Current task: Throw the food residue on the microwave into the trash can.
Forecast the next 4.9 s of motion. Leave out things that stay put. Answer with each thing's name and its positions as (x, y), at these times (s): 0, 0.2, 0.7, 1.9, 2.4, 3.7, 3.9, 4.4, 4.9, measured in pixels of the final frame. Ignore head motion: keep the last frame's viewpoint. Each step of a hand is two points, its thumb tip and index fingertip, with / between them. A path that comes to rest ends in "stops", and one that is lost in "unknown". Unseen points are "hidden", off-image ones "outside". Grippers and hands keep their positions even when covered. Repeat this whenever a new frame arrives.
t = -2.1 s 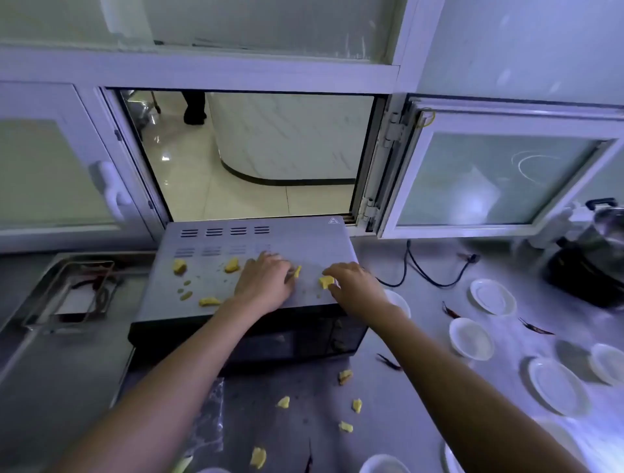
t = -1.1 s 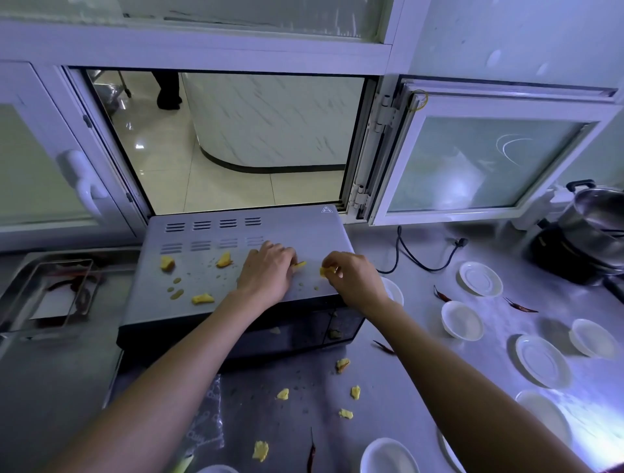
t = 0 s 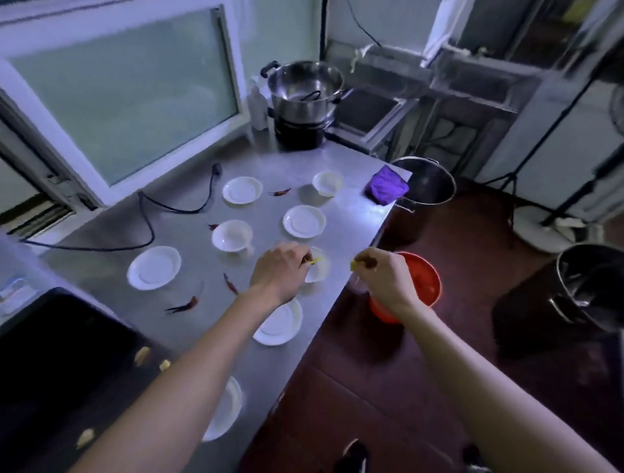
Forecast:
thin yellow food scrap: (313, 261) (385, 270) (449, 264) (433, 254) (419, 269) hidden hidden hidden hidden
yellow food scrap: (356, 265) (425, 280) (485, 280) (451, 261) (433, 279) hidden hidden hidden hidden
left hand: (309, 260)/(308, 259) (380, 270)/(377, 270) (447, 264)/(444, 261) (430, 254)/(430, 254) (417, 269)/(418, 270) (421, 265)/(418, 265) (432, 249)/(428, 249) (454, 208)/(445, 205) (414, 199)/(402, 195)
right hand: (356, 270)/(355, 267) (426, 281)/(425, 278) (482, 280)/(483, 277) (451, 260)/(450, 260) (434, 277)/(434, 277) (438, 269)/(434, 270) (450, 255)/(446, 255) (472, 208)/(464, 202) (449, 187)/(438, 184)

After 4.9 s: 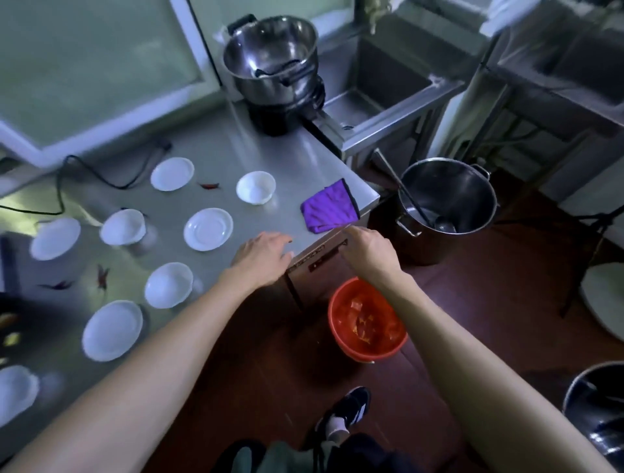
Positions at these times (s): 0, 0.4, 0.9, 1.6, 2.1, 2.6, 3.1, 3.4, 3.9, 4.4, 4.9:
orange-yellow food scrap: (6, 320) (6, 320) (6, 320) (6, 320) (6, 320) (4, 324) (3, 329) outside outside outside (16, 337)
left hand: (291, 251)/(289, 239) (197, 289)/(200, 273) outside/(2, 386) outside outside outside outside outside outside outside outside
right hand: (347, 249)/(342, 238) (249, 279)/(252, 260) (46, 371)/(54, 346) outside outside outside outside outside outside outside (3, 340)/(6, 336)

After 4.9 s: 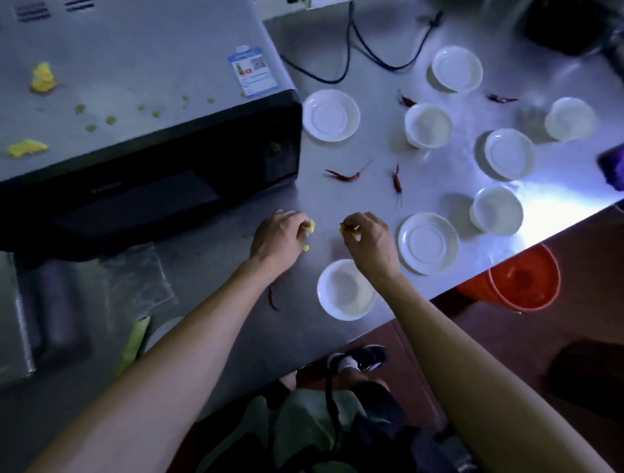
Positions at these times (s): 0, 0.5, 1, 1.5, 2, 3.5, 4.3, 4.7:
small yellow food scrap: (310, 227) (483, 253) (623, 310) outside outside (532, 268) hidden hidden
orange-yellow food scrap: (346, 228) (518, 268) outside outside outside (544, 287) hidden hidden
left hand: (302, 229)/(305, 228) (483, 255)/(481, 254) outside outside outside (534, 271)/(537, 269) (555, 269)/(550, 264) (623, 262)/(614, 254)
right hand: (349, 231)/(347, 226) (523, 274)/(522, 269) outside outside outside (546, 289)/(545, 287) (568, 288)/(563, 284) outside

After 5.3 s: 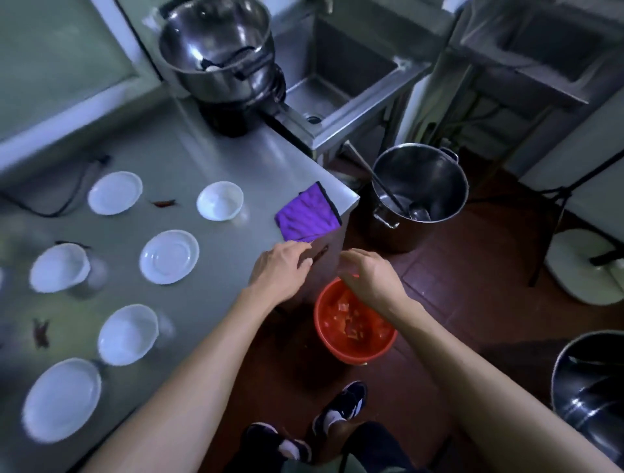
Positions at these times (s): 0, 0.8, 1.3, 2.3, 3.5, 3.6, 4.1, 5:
small oblong yellow food scrap: hidden outside outside outside outside outside (0, 388) (241, 380)
small yellow food scrap: hidden outside outside outside outside outside (39, 373) (349, 433)
left hand: (309, 260)/(309, 246) (4, 408)/(9, 382) outside outside outside outside (0, 389)/(5, 385) (303, 409)/(305, 403)
right hand: (342, 274)/(340, 262) (50, 374)/(46, 350) outside outside outside outside (36, 377)/(39, 374) (348, 440)/(353, 435)

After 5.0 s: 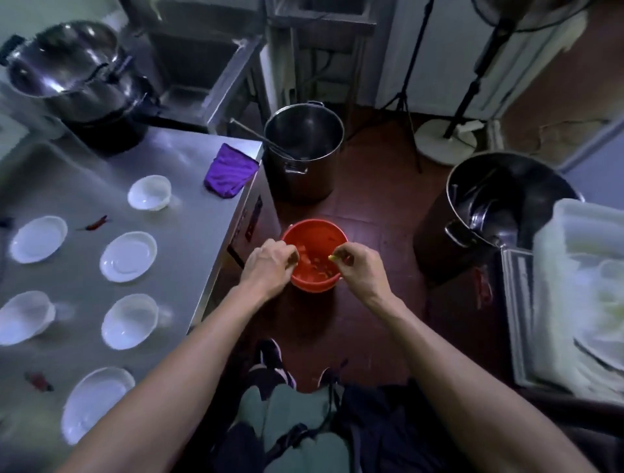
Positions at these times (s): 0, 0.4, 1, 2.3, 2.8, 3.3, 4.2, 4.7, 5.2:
small oblong yellow food scrap: (245, 284) (314, 241) hidden (315, 251) (310, 250) hidden hidden hidden hidden
small yellow food scrap: (332, 257) (351, 241) (320, 230) (324, 255) (323, 253) hidden hidden hidden hidden
left hand: (295, 262)/(295, 259) (316, 239)/(317, 238) (293, 224)/(294, 222) (314, 249)/(316, 249) (310, 250)/(312, 249) (306, 244)/(306, 239) (279, 202)/(275, 199) (209, 210)/(206, 208) (115, 410)/(107, 407)
right hand: (334, 261)/(335, 255) (354, 245)/(354, 242) (321, 229)/(322, 229) (328, 253)/(326, 253) (327, 254)/(325, 254) (323, 244)/(324, 242) (305, 195)/(300, 189) (238, 175)/(221, 167) (123, 336)/(86, 331)

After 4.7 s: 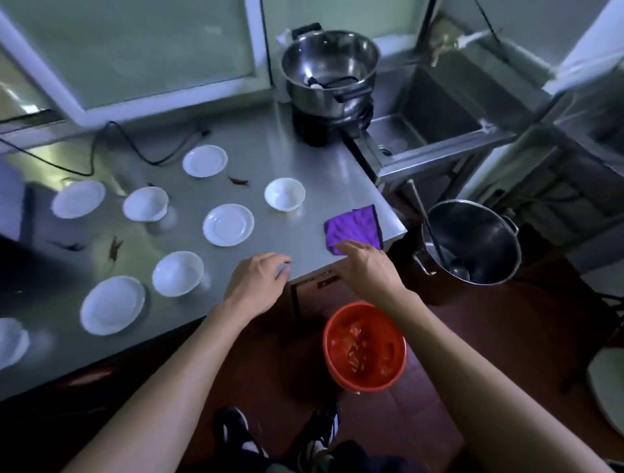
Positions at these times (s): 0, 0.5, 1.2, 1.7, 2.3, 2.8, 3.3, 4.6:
left hand: (286, 268)/(289, 262) (83, 345)/(87, 334) outside outside outside outside outside outside
right hand: (336, 265)/(334, 243) (136, 303)/(129, 273) outside outside outside outside outside outside

